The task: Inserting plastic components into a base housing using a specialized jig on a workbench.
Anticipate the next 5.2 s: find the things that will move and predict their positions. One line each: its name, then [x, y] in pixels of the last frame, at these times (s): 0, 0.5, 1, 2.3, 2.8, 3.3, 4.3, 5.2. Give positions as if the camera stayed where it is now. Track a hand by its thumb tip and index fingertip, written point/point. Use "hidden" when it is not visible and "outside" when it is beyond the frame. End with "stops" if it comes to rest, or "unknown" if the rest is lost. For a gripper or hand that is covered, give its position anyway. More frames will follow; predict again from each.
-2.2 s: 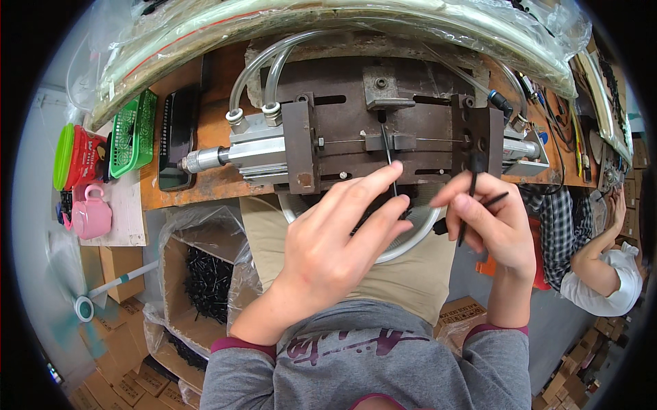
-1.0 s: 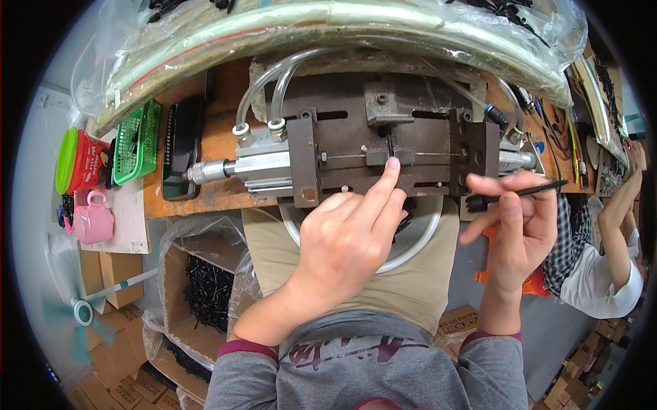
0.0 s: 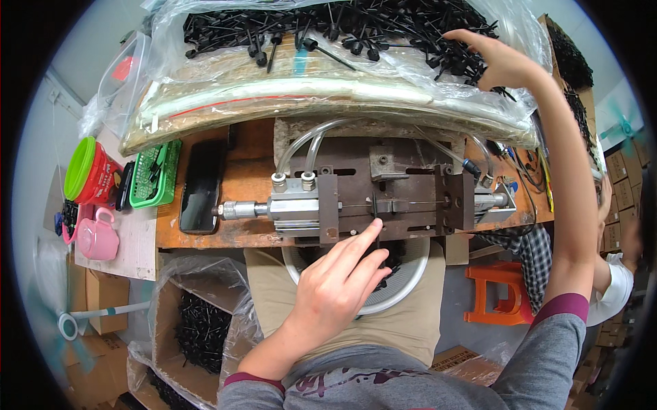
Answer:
black plastic stem with cap: [376, 210] [389, 197] [390, 197] hidden hidden hidden hidden hidden
black plastic stem with cap: hidden [405, 45] [431, 39] [487, 219] [440, 216] [387, 203] hidden hidden
bunch of black plastic stems: hidden hidden hidden hidden hidden hidden [403, 62] [440, 32]
left hand: [384, 273]/[378, 254] [395, 253]/[392, 239] [394, 254]/[390, 240] [387, 258]/[391, 241] [407, 219]/[410, 195] [396, 62]/[397, 56] [389, 259]/[393, 243] [386, 259]/[389, 243]
right hand: [487, 84]/[447, 37] [409, 64]/[387, 40] [424, 51]/[421, 38] [471, 247]/[490, 200] [432, 254]/[439, 236] [400, 254]/[398, 245] [419, 72]/[407, 57] [439, 44]/[436, 25]

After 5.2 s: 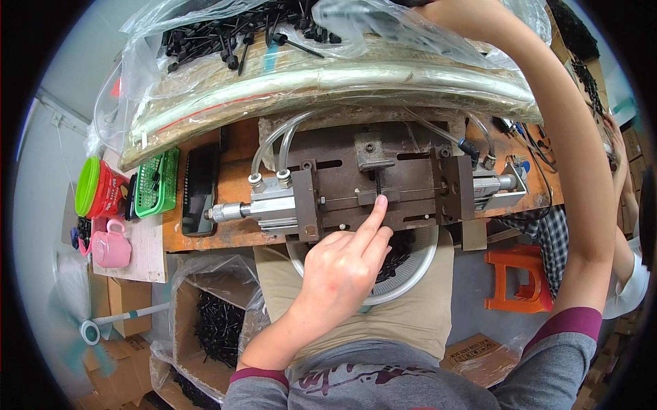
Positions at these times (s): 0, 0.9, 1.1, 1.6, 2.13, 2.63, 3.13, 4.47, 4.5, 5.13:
bunch of black plastic stems: [413, 3] [442, 112] [441, 179] [465, 213] [461, 229] [468, 212] [461, 230] [456, 253] [453, 254] [451, 249]
black plastic stem with cap: hidden hidden [388, 228] [382, 203] [378, 207] hidden hidden hidden hidden hidden
black plastic stem with cap: hidden hidden hidden [431, 221] [416, 244] [378, 214] [379, 203] hidden hidden hidden
left hand: [381, 252]/[381, 235] [373, 230]/[334, 123] [373, 269]/[378, 229] [390, 260]/[388, 241] [399, 276]/[403, 235] [387, 265]/[383, 246] [389, 256]/[389, 229] [393, 263]/[389, 239] [394, 267]/[392, 242] [377, 271]/[384, 246]
right hand: [414, 16]/outside [431, 113]/[424, 111] [427, 184]/[418, 176] [483, 197]/[471, 195] [474, 211]/[459, 212] [489, 194]/[476, 191] [456, 224]/[454, 222] [439, 261]/[444, 237] [438, 262]/[442, 238] [429, 249]/[434, 230]

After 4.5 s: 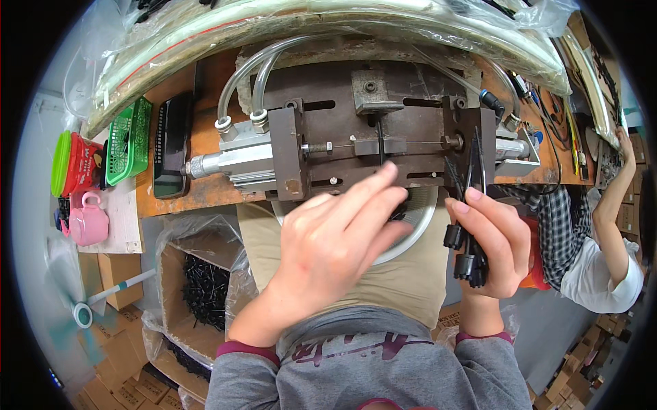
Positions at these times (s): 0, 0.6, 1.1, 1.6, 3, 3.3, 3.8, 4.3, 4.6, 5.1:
bunch of black plastic stems: [468, 220] [466, 214] [469, 217] [465, 216] [450, 224] [449, 217] [460, 220] [440, 221] [472, 208] [460, 219]
black plastic stem with cap: hidden [380, 159] [382, 142] [381, 137] [382, 142] [381, 136] [381, 137] [381, 157] hidden hidden
left hand: [394, 228]/[394, 198] [374, 232]/[385, 203] [380, 209]/[384, 185] [380, 206]/[384, 182] [381, 210]/[383, 189] [380, 206]/[383, 185] [381, 204]/[383, 183] [416, 270]/[425, 239] [386, 221]/[389, 198] [397, 221]/[394, 192]
right hand: [448, 228]/[458, 200] [438, 211]/[449, 189] [445, 200]/[458, 185] [442, 205]/[452, 191] [427, 220]/[434, 204] [428, 215]/[434, 201] [436, 211]/[451, 202] [421, 232]/[429, 201] [446, 196]/[453, 185] [436, 220]/[444, 195]

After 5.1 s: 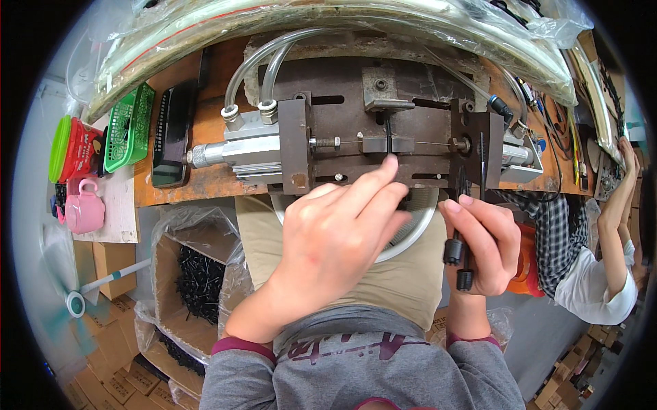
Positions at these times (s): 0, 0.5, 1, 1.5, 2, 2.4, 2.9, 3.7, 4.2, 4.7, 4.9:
bunch of black plastic stems: [464, 225] [483, 209] [471, 224] hidden hidden hidden hidden hidden hidden hidden hidden
black plastic stem with cap: hidden hidden hidden [388, 152] [387, 133] hidden hidden hidden hidden hidden hidden
black plastic stem with cap: hidden hidden hidden [498, 174] [441, 182] [383, 144] [393, 163] hidden hidden hidden hidden
black plastic stem with cap: hidden hidden hidden hidden hidden hidden [476, 18] [402, 147] [381, 151] [387, 140] [390, 152]
bunch of black plastic stems: hidden hidden hidden hidden hidden hidden hidden [505, 17] hidden [503, 181] [470, 211]
left hand: [400, 225]/[400, 196] [384, 225]/[396, 200] [405, 242]/[410, 207] [382, 221]/[386, 196] [402, 194]/[406, 157] outside [490, 9]/outside [388, 237]/[413, 202] [382, 222]/[387, 196] [384, 207]/[390, 183] [399, 229]/[402, 187]
right hand: [439, 226]/[450, 201] [458, 198]/[470, 191] [444, 224]/[453, 198] [468, 206]/[495, 168] [426, 221]/[439, 200] [394, 212]/[392, 195] [430, 185]/[435, 161] [513, 19]/outside unknown

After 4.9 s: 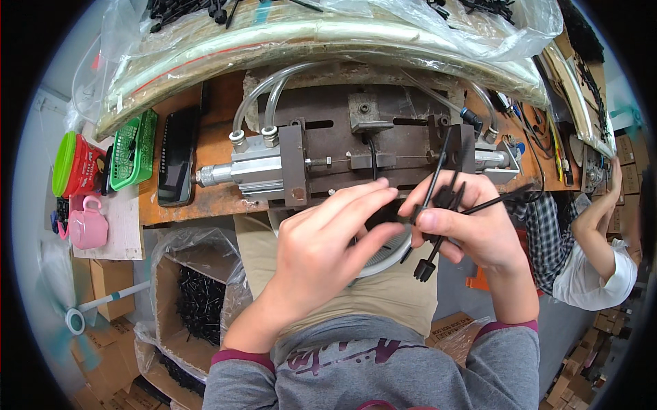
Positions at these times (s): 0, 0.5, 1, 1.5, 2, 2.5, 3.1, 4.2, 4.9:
bunch of black plastic stems: [447, 210] [448, 214] [445, 221] [441, 226] [454, 228] [450, 224] [457, 217] [417, 234] hidden
bent black plastic stem with cap: hidden hidden hidden [385, 193] [373, 158] [390, 192] [318, 316] [384, 302] [392, 262]
black plastic stem with cap: hidden hidden hidden hidden hidden hidden [400, 259] [363, 210] [373, 160]
left hand: [387, 234]/[387, 197] [370, 232]/[374, 208] [381, 228]/[380, 202] [386, 246]/[386, 220] [377, 215]/[376, 195] [378, 239]/[370, 204] [392, 287]/[398, 259] [410, 261]/[412, 231] [365, 223]/[374, 200]
right hand: [412, 212]/[403, 209] [424, 206]/[419, 212] [446, 179]/[436, 207] [445, 185]/[429, 208] [461, 197]/[452, 195] [463, 193]/[455, 196] [474, 187]/[456, 177] [420, 232]/[391, 202] [488, 220]/[441, 223]

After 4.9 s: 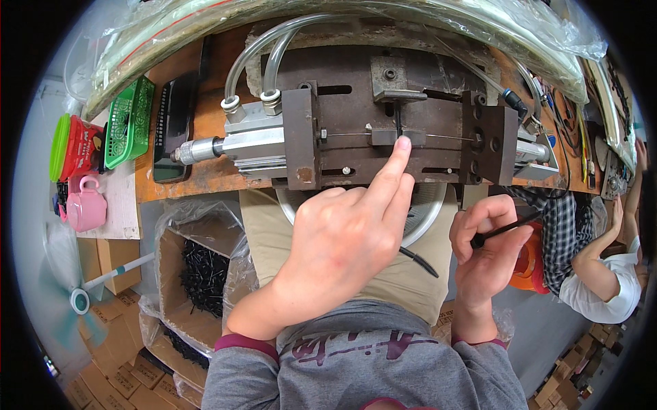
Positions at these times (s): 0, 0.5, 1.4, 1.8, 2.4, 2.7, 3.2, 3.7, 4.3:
bent black plastic stem with cap: [411, 255] [395, 305] [409, 258] [415, 245] [414, 237] [398, 275] [128, 183] hidden hidden
black plastic stem with cap: [399, 135] [399, 154] hidden hidden hidden hidden hidden hidden hidden
black plastic stem with cap: [501, 230] [481, 232] [405, 142] [400, 131] [401, 130] hidden hidden hidden hidden
left hand: [383, 207]/[397, 182] [406, 246]/[417, 224] [390, 209]/[394, 189] [396, 203]/[398, 179] [400, 209]/[398, 188] [402, 270]/[400, 239] [132, 185]/[174, 151] unknown
right hand: [522, 222]/[470, 217] [494, 213]/[465, 225] [481, 395]/[518, 360] outside outside [434, 409]/[390, 408] [496, 373]/[423, 404] [479, 385]/[423, 371] outside

